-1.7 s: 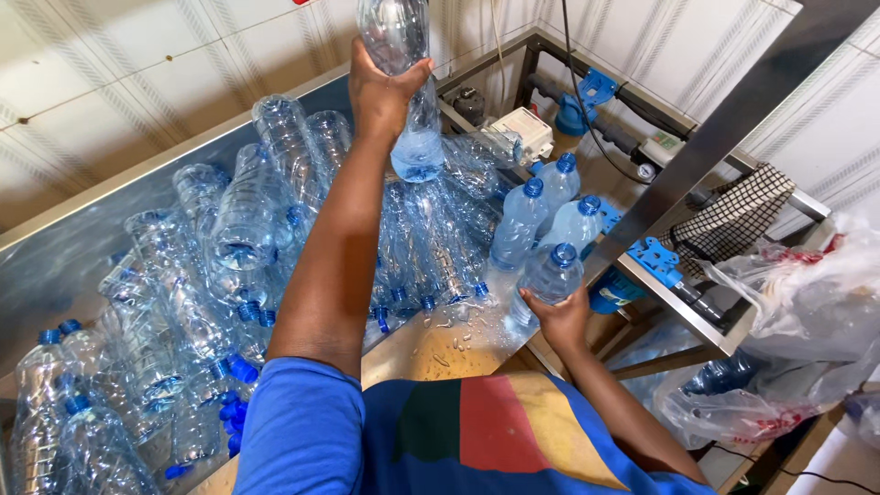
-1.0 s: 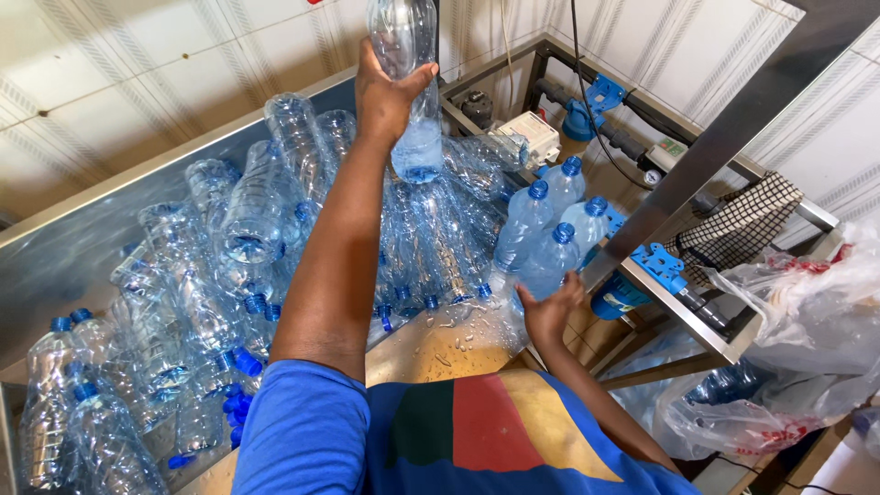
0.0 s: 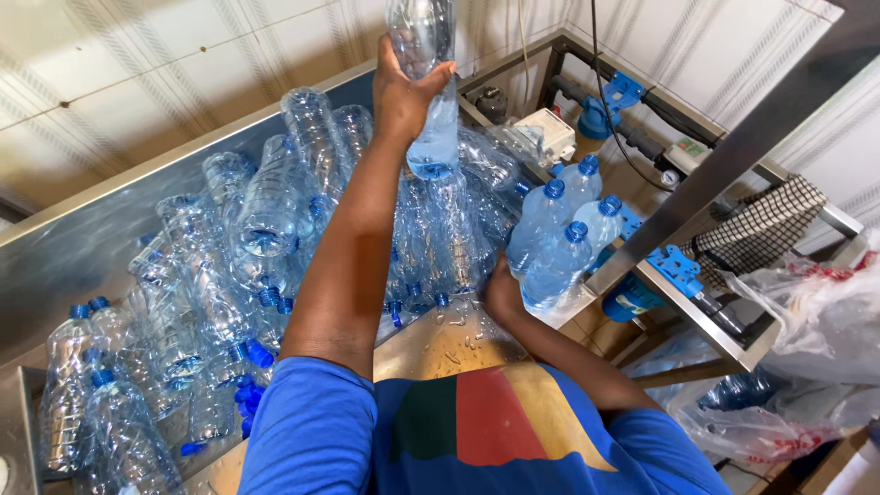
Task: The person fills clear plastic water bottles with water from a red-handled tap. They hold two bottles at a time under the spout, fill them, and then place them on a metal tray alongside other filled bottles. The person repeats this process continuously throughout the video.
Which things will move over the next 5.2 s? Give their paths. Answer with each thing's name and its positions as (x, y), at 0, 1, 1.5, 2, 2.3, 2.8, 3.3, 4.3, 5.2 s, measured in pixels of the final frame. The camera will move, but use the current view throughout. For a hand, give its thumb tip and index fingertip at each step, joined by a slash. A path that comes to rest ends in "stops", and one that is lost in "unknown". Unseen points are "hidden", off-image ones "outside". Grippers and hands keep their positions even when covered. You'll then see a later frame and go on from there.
clear plastic bottle: (484, 247) (522, 272) (462, 329) stops
clear plastic bottle: hidden (508, 330) (508, 330) (505, 317) (488, 276) (539, 168) (521, 47) (504, 58) (496, 35)
left hand: (467, 52)/(384, 15) (466, 59)/(393, 23) (472, 52)/(383, 8) (468, 58)/(384, 17) (470, 57)/(387, 15) (465, 60)/(407, 18) (466, 64)/(379, 31) (463, 65)/(411, 34) (452, 87)/(388, 61)
right hand: (484, 287)/(502, 248) (554, 290)/(562, 268) (458, 332)/(456, 307) (487, 331)/(494, 273) (485, 309)/(508, 254) (531, 247)/(587, 146) (477, 97)/outside (463, 106)/(498, 37) (478, 85)/outside

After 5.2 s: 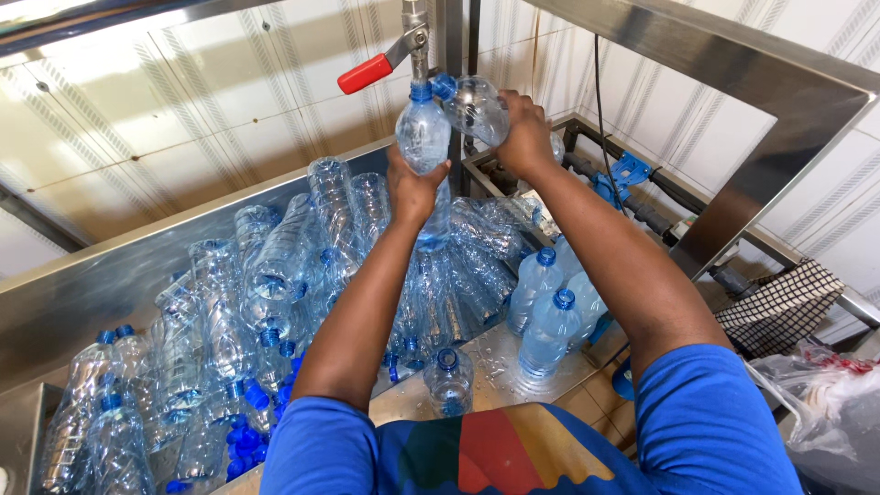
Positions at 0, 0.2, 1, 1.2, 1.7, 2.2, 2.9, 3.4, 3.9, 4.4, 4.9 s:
clear plastic bottle: (425, 158) (418, 170) (439, 202) (461, 247) (501, 305) (506, 305) (496, 313) stops
clear plastic bottle: (448, 380) (448, 380) (448, 380) (448, 380) (448, 380) (448, 380) (463, 383) (365, 210) (376, 195) stops
clear plastic bottle: (484, 117) (468, 119) (462, 129) (443, 145) (437, 164) (440, 163) (436, 175) (433, 158) stops
left hand: (455, 156)/(403, 132) (449, 172)/(394, 145) (466, 213)/(420, 184) (486, 267)/(454, 224) (521, 332)/(512, 275) (521, 331)/(502, 271) (470, 418)/(475, 364) (386, 219)/(365, 201) (404, 188)/(370, 179) (402, 190)/(369, 186) (398, 192)/(366, 191)
right hand: (481, 155)/(493, 84) (461, 163)/(467, 97) (455, 173)/(459, 109) (423, 176)/(435, 122) (407, 169)/(434, 124) (403, 170)/(439, 119) (393, 163)/(438, 107) (392, 164)/(436, 118) (392, 170)/(427, 129) stops

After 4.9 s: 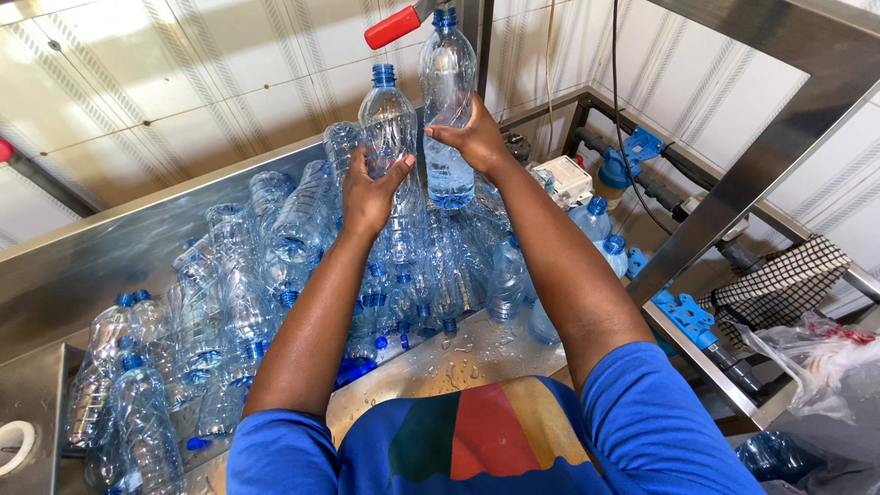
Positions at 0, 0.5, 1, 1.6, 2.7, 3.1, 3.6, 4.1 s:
clear plastic bottle: (392, 161) (400, 166) (401, 167) (401, 168) (401, 157) (401, 144) (411, 141) (434, 124)
clear plastic bottle: (448, 113) (448, 112) (449, 112) (449, 115) (449, 109) (446, 107) (465, 113) (500, 104)
left hand: (416, 153)/(383, 153) (429, 162)/(389, 155) (425, 166)/(389, 155) (426, 167)/(392, 156) (427, 163)/(397, 151) (435, 157)/(389, 130) (440, 152)/(393, 122) (461, 139)/(411, 102)
right hand: (408, 128)/(440, 89) (410, 127)/(441, 87) (409, 127)/(444, 80) (410, 129)/(440, 80) (412, 128)/(434, 77) (407, 127)/(434, 68) (430, 142)/(452, 80) (478, 141)/(498, 75)

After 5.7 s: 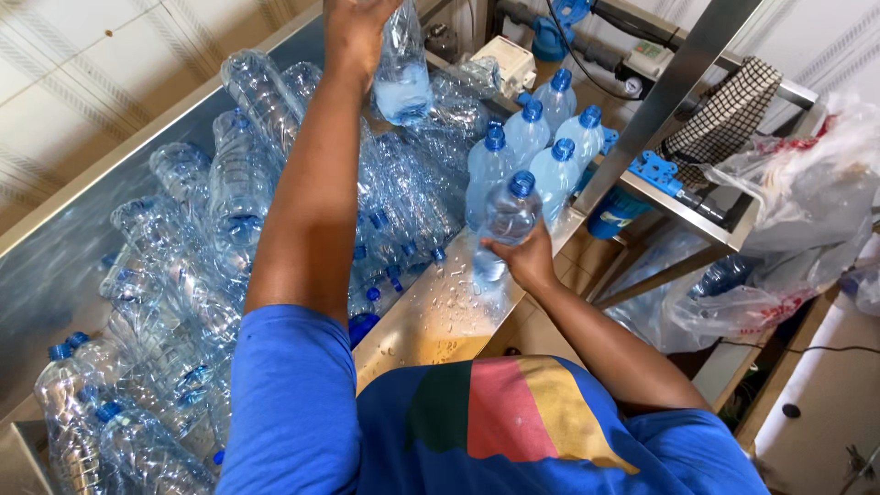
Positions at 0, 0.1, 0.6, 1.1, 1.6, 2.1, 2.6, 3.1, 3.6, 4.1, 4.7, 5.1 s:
clear plastic bottle: hidden hidden hidden hidden (378, 42) (408, 80) (426, 93) (389, 16) outside outside stops
clear plastic bottle: (505, 231) (517, 230) (469, 224) stops
clear plastic bottle: (149, 452) (149, 452) (149, 452) (149, 452) (149, 452) (149, 452) (144, 445) (237, 274) (313, 120) (312, 78) (299, 42) (297, 48)
right hand: (474, 241)/(516, 195) (483, 236)/(534, 189) (438, 242)/(487, 195) (457, 263)/(492, 213) (342, 36)/outside (378, 57)/(422, 85) (433, 84)/(443, 82) (336, 25)/outside (339, 18)/outside (332, 6)/outside (333, 16)/outside (325, 16)/outside

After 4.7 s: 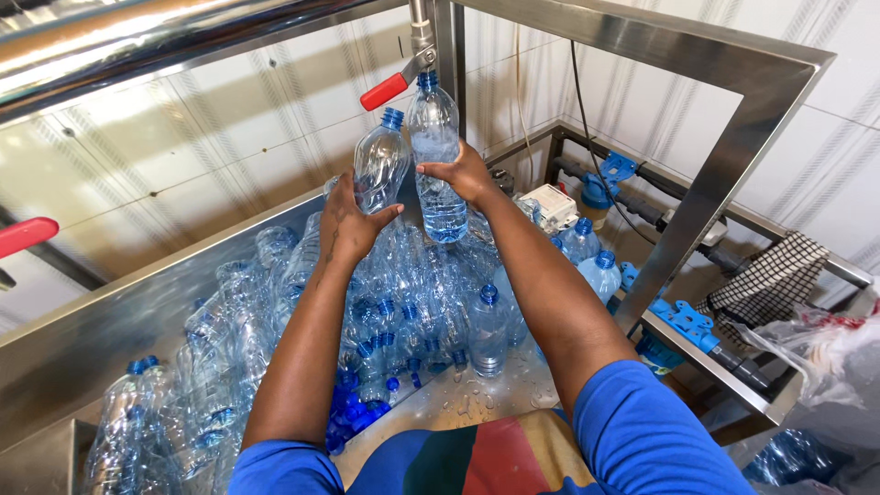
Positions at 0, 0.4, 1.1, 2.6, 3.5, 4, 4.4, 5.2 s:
clear plastic bottle: (437, 159) (433, 160) (435, 158) (457, 167) (463, 166) (494, 165) (511, 159) (552, 334)
clear plastic bottle: (375, 183) (373, 186) (377, 184) (383, 169) (393, 165) (405, 182) (430, 162) (445, 181)
left hand: (409, 209)/(359, 167) (407, 211)/(359, 169) (412, 213)/(362, 168) (401, 198)/(361, 151) (408, 192)/(367, 143) (439, 185)/(394, 157) (463, 156)/(424, 135) (467, 129)/(425, 104)
right hand: (401, 171)/(423, 140) (396, 170)/(421, 141) (397, 170)/(422, 139) (428, 190)/(449, 140) (440, 195)/(456, 153) (471, 188)/(484, 143) (479, 179)/(504, 140) (522, 364)/(551, 329)

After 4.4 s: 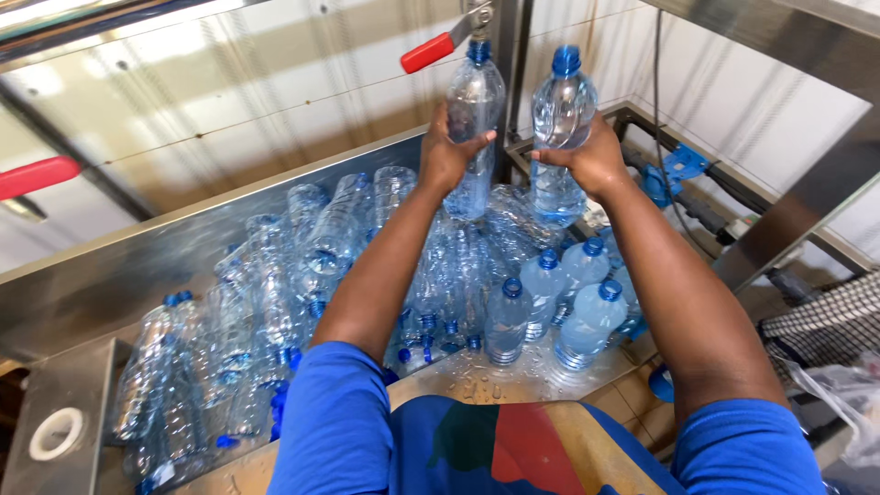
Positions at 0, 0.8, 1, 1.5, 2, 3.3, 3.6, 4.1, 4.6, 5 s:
clear plastic bottle: (561, 138) (575, 335) (552, 359) (549, 339) (552, 338) (541, 335) stops
clear plastic bottle: (472, 131) (486, 154) (479, 158) (478, 150) (478, 144) (477, 143) (477, 140) (479, 142) (476, 158) (475, 164)
clear plastic bottle: hidden (388, 193) (388, 193) (388, 193) (388, 193) (385, 213) (401, 225) (374, 195) (481, 134) (489, 129)
left hand: (509, 128)/(470, 100) (517, 99)/(475, 65) (516, 103)/(467, 60) (514, 112)/(452, 74) (513, 117)/(455, 84) (398, 275)/(426, 266) (412, 276)/(402, 209) (377, 199)/(372, 158) (488, 127)/(472, 92) (465, 107)/(443, 69)
right hand: (522, 156)/(558, 115) (536, 358)/(574, 326) (520, 359)/(559, 333) (517, 348)/(573, 317) (551, 380)/(576, 356) (445, 140)/(478, 99) (446, 138)/(475, 100) (448, 139)/(473, 106) (507, 145)/(462, 109) (486, 169)/(484, 112)

